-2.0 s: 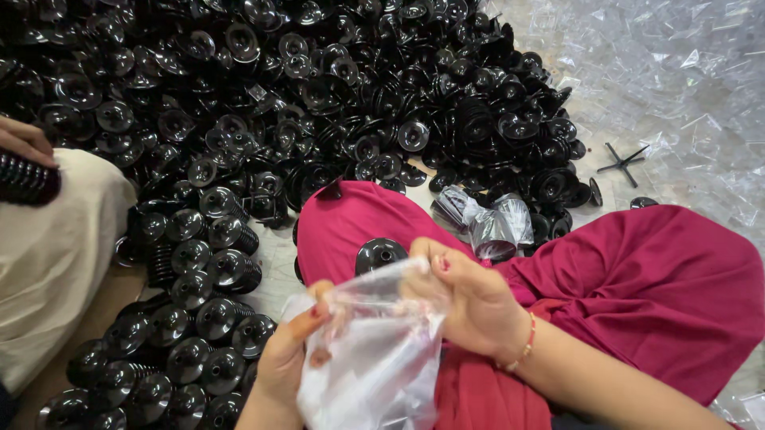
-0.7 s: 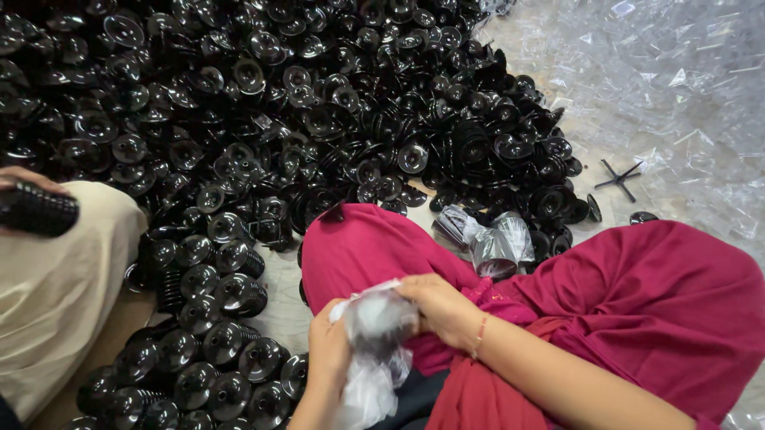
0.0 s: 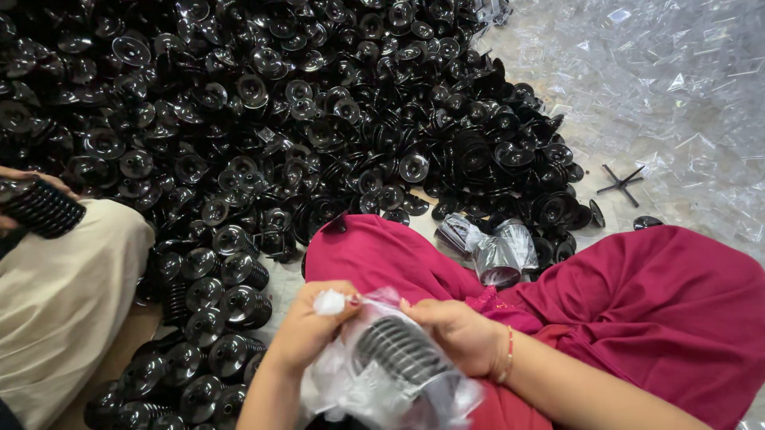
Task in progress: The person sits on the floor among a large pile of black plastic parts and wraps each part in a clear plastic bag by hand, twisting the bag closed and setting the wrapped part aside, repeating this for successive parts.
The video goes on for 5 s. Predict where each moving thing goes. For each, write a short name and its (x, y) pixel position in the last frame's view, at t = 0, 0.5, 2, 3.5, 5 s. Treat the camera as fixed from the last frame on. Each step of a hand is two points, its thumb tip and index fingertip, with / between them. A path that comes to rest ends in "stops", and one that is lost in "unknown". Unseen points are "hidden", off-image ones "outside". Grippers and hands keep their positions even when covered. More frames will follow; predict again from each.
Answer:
stack of black plastic discs: (400, 352) (378, 291) (391, 347) (382, 339) (396, 358)
clear plastic bag: (398, 355) (378, 291) (391, 345) (382, 337) (397, 358)
bunch of clear plastic bags: (335, 382) (217, 359) (359, 402) (362, 407) (301, 378)
left hand: (357, 305)/(358, 308) (324, 330)/(345, 320) (378, 345)/(379, 336) (365, 339)/(376, 323) (331, 345)/(346, 325)
right hand: (406, 302)/(387, 329) (403, 324)/(407, 312) (405, 343)/(386, 317) (411, 339)/(395, 338) (468, 348)/(463, 366)

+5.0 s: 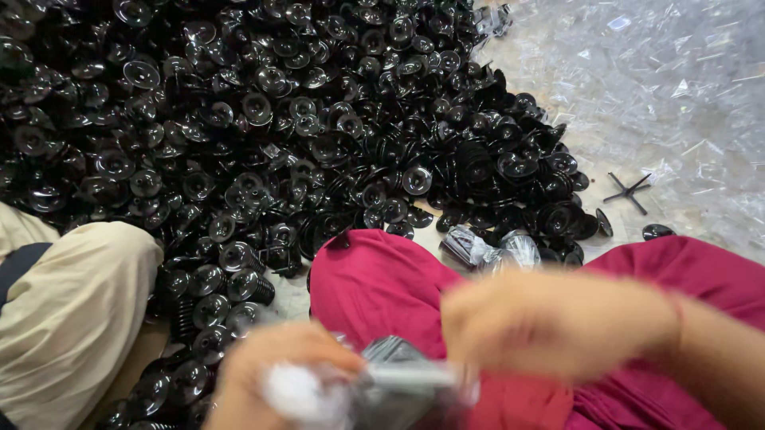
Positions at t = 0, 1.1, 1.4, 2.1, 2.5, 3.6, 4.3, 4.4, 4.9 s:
stack of black plastic discs: (398, 382) (400, 355) (397, 360) (397, 349) (404, 361) (400, 360) (402, 354) (398, 356) (394, 346)
clear plastic bag: (400, 380) (400, 353) (397, 357) (397, 349) (404, 361) (400, 360) (402, 355) (401, 359) (397, 346)
bunch of clear plastic bags: (305, 400) (363, 412) (364, 417) (391, 422) (388, 421) (370, 422) (369, 416) (371, 419) (282, 368)
left hand: (335, 365)/(349, 344) (368, 337)/(386, 340) (357, 338)/(371, 339) (417, 387)/(415, 372) (405, 370)/(412, 363) (396, 375)/(408, 366) (391, 361)/(393, 352) (396, 365)/(398, 356) (396, 356)/(387, 338)
right hand: (470, 372)/(466, 391) (420, 332)/(413, 324) (422, 356)/(410, 342) (413, 374)/(401, 372) (420, 354)/(391, 346) (417, 348)/(412, 340) (414, 373)/(397, 330) (409, 372)/(392, 349) (411, 369)/(411, 365)

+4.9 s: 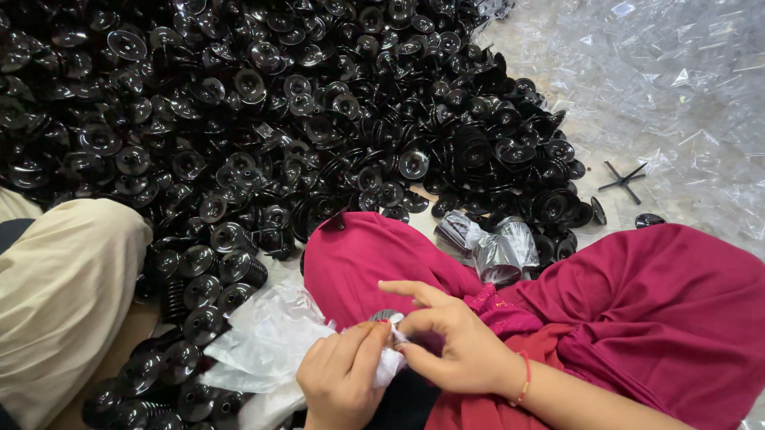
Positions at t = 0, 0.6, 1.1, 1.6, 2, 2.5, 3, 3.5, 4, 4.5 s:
stack of black plastic discs: (387, 328) (388, 327) (388, 327) (392, 343) (385, 353) (387, 347) (392, 350) (386, 350) (384, 349) (382, 320)
clear plastic bag: (391, 328) (388, 327) (389, 328) (392, 342) (385, 350) (387, 347) (392, 350) (387, 347) (385, 348) (382, 320)
bunch of clear plastic bags: (275, 349) (255, 350) (258, 343) (297, 349) (349, 399) (303, 389) (295, 379) (351, 398) (355, 395) (270, 360)
left hand: (389, 338)/(381, 321) (372, 336)/(376, 317) (376, 339)/(378, 320) (382, 369)/(388, 357) (376, 343)/(388, 341) (393, 351)/(396, 338) (382, 362)/(398, 350) (386, 336)/(389, 332) (382, 342)/(379, 334) (382, 340)/(380, 319)
right hand: (404, 351)/(404, 347) (410, 325)/(391, 306) (410, 328)/(409, 320) (410, 315)/(414, 312) (409, 336)/(409, 328) (401, 346)/(407, 342) (405, 336)/(399, 328) (411, 336)/(411, 327) (403, 359)/(384, 332) (398, 342)/(398, 331)

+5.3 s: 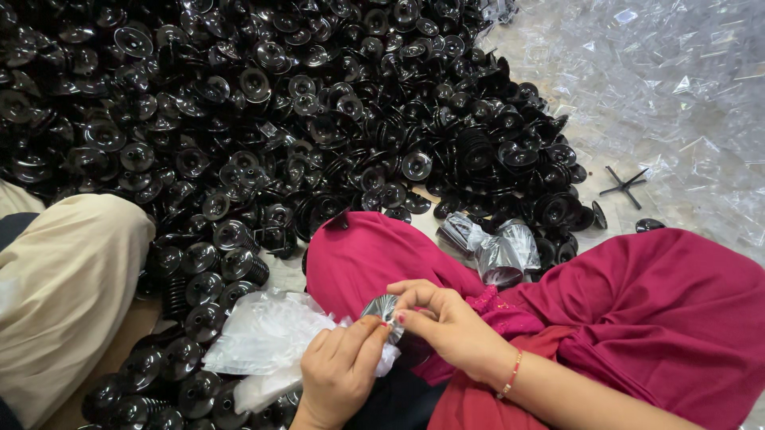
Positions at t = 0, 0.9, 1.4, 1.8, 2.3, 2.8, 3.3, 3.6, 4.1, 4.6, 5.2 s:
stack of black plastic discs: (385, 319) (578, 232) hidden hidden hidden hidden hidden hidden hidden hidden hidden
clear plastic bag: (385, 319) (578, 232) hidden hidden hidden hidden hidden hidden hidden hidden hidden
bunch of clear plastic bags: (273, 346) (148, 414) (167, 398) (192, 398) (213, 373) (216, 374) (292, 388) (317, 390) (290, 395) (274, 387) (269, 381)
stack of black plastic discs: (241, 297) (241, 297) (248, 303) (280, 313) (290, 310) (294, 312) (360, 317) (406, 298) (394, 297) (397, 299) (390, 301)
left hand: (381, 340)/(381, 325) (203, 351)/(199, 327) (259, 296)/(234, 285) (299, 312)/(272, 295) (314, 321)/(280, 288) (317, 322)/(291, 288) (346, 342)/(357, 305) (389, 338)/(384, 295) (380, 329)/(367, 291) (385, 355)/(368, 294) (395, 363)/(382, 297)
right hand: (401, 315)/(399, 319) (481, 261)/(482, 253) (453, 287)/(452, 273) (448, 296)/(445, 281) (447, 299)/(444, 286) (441, 301)/(440, 293) (396, 371)/(371, 303) (406, 325)/(410, 256) (421, 297)/(425, 282) (423, 298)/(414, 269) (417, 309)/(409, 277)

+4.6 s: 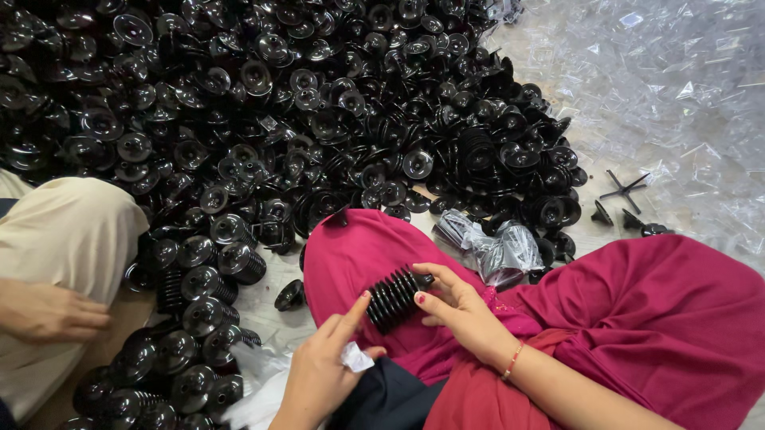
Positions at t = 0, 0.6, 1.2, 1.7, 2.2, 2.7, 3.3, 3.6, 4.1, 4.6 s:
bunch of clear plastic bags: (269, 385) (264, 378) (270, 380) (274, 386) (324, 387) (363, 375) (381, 372) (381, 376) (376, 377) (375, 383)
stack of black plastic discs: (396, 299) (389, 300) (387, 304) (384, 307) (369, 290) stops
clear plastic bag: hidden hidden hidden hidden hidden hidden (387, 312) (385, 321) (390, 318) (390, 329)
left hand: (382, 354)/(366, 293) (391, 363)/(380, 296) (404, 368)/(384, 294) (407, 373)/(384, 296) (332, 335)/(314, 291) (327, 324)/(342, 280) (362, 313)/(343, 275) (360, 318)/(345, 279) (350, 316)/(343, 288) (346, 303)/(368, 306)
right hand: (421, 297)/(413, 269) (415, 309)/(408, 276) (411, 315)/(403, 280) (409, 321)/(396, 284) (369, 319)/(356, 269) (376, 337)/(368, 284) (418, 289)/(408, 280) (419, 293)/(417, 288) (427, 280)/(421, 279) (446, 271)/(449, 298)

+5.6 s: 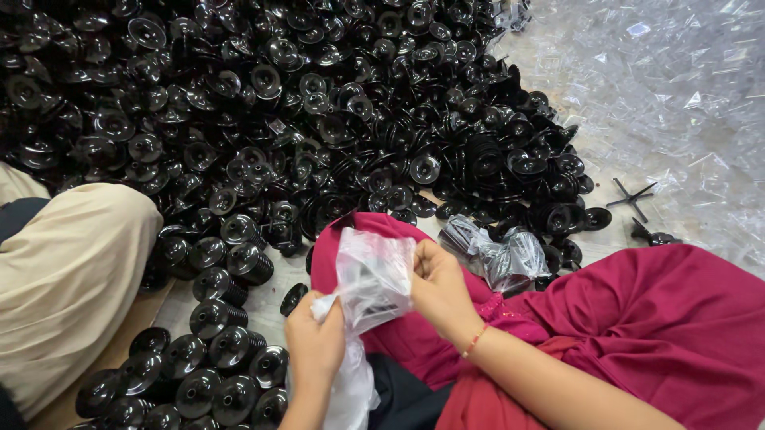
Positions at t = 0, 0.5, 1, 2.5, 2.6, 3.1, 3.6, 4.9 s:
bunch of clear plastic bags: (344, 382) (351, 381) (345, 387) (237, 321) (222, 307) (215, 350) (328, 385) (326, 375)
stack of black plastic discs: (377, 290) (382, 306) (382, 318) (391, 324) (392, 315) (390, 318) (395, 350) (410, 386)
clear plastic bag: (375, 278) (384, 301) (384, 330) (383, 320) (384, 311) (387, 316) (389, 344) (402, 383)
left hand: (338, 300)/(334, 311) (346, 301)/(351, 301) (356, 311)/(366, 304) (361, 320)/(345, 313) (350, 318)/(347, 305) (344, 327)/(349, 310) (361, 366)/(349, 313) (358, 332)/(360, 352)
right hand: (392, 267)/(403, 265) (399, 284)/(393, 276) (391, 301)/(384, 289) (410, 349)/(423, 340) (403, 337)/(422, 328) (419, 312)/(414, 299) (405, 321)/(405, 327) (455, 368)/(447, 367)

